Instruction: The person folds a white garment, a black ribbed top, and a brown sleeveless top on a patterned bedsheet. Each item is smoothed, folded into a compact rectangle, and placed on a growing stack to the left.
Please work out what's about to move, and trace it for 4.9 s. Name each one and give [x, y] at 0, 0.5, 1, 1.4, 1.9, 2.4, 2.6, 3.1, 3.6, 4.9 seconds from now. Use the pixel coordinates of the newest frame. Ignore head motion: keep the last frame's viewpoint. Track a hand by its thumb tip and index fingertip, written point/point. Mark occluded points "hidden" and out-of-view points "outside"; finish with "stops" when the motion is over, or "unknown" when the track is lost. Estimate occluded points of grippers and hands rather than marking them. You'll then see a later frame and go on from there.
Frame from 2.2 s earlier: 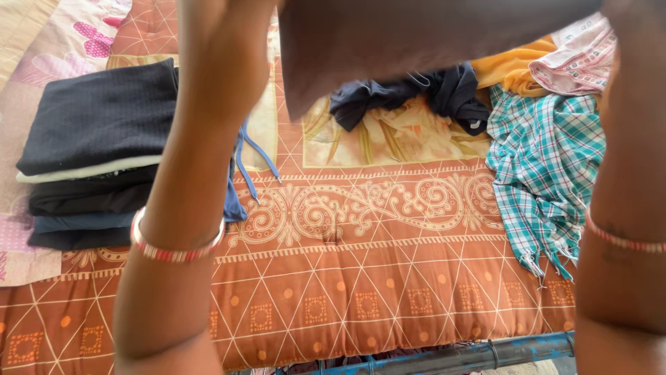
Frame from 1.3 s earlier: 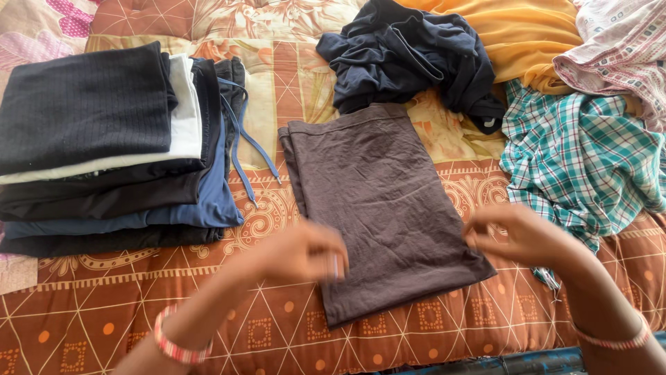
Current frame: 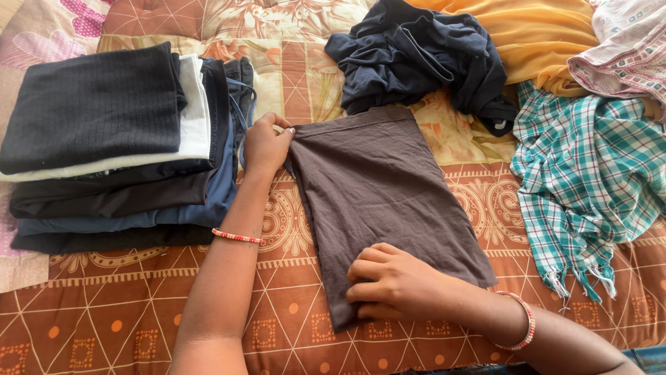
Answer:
left hand: [293, 130]/[286, 129] [287, 130]/[280, 123] [432, 268]/[433, 214] [438, 334]/[455, 270] [432, 277]/[437, 239] [331, 158]/[304, 125] [328, 155]/[302, 117] [360, 237]/[332, 189] [397, 303]/[393, 244] [336, 317]/[363, 274]
right hand: [359, 318]/[351, 300] [359, 320]/[357, 313] [409, 197]/[397, 166] [397, 183]/[396, 144] [369, 185]/[362, 144] [402, 152]/[410, 121] [426, 133]/[442, 112] [425, 212]/[435, 174] [399, 281]/[403, 225] [473, 282]/[452, 241]

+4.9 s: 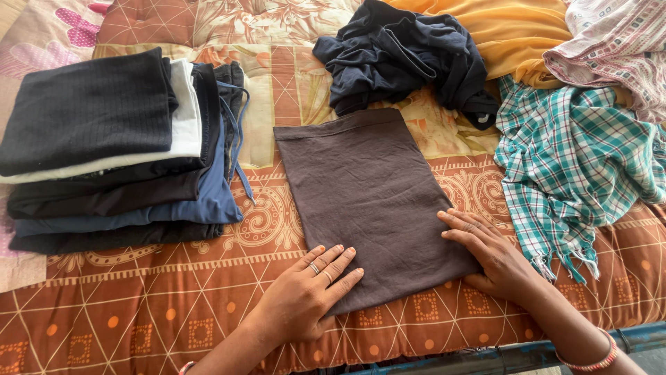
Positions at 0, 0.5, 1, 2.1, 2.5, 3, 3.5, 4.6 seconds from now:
brown sleeveless top: [371, 208] [380, 210] [376, 204] [368, 189] [363, 191] [363, 191] [367, 193] [389, 192]
left hand: [332, 315]/[357, 271] [320, 284]/[347, 267] [304, 191]/[309, 189] [363, 178]/[361, 144] [364, 192]/[340, 156] [330, 176]/[301, 144] [353, 244]/[362, 198] [292, 156]/[280, 129]
right hand: [466, 276]/[443, 236] [464, 264]/[451, 248] [446, 185]/[442, 176] [379, 176]/[387, 143] [369, 198]/[379, 155] [399, 189]/[416, 152] [388, 243]/[382, 190] [446, 159]/[458, 128]

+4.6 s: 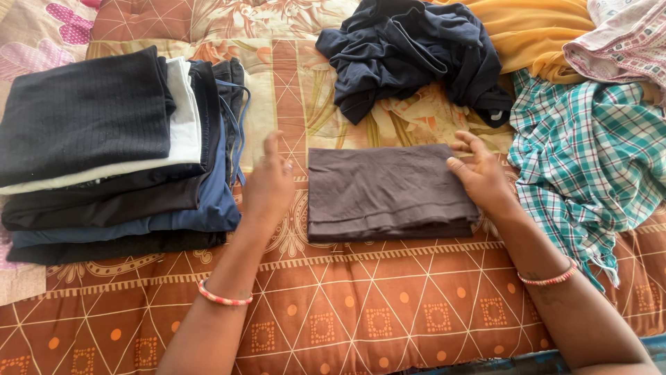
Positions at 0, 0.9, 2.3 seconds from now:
brown sleeveless top: [390, 194] [372, 194] [214, 123]
left hand: [289, 159]/[276, 130] [337, 204]/[320, 166] [129, 160]/[122, 121]
right hand: [449, 159]/[462, 127] [428, 202]/[439, 166] [314, 134]/[300, 109]

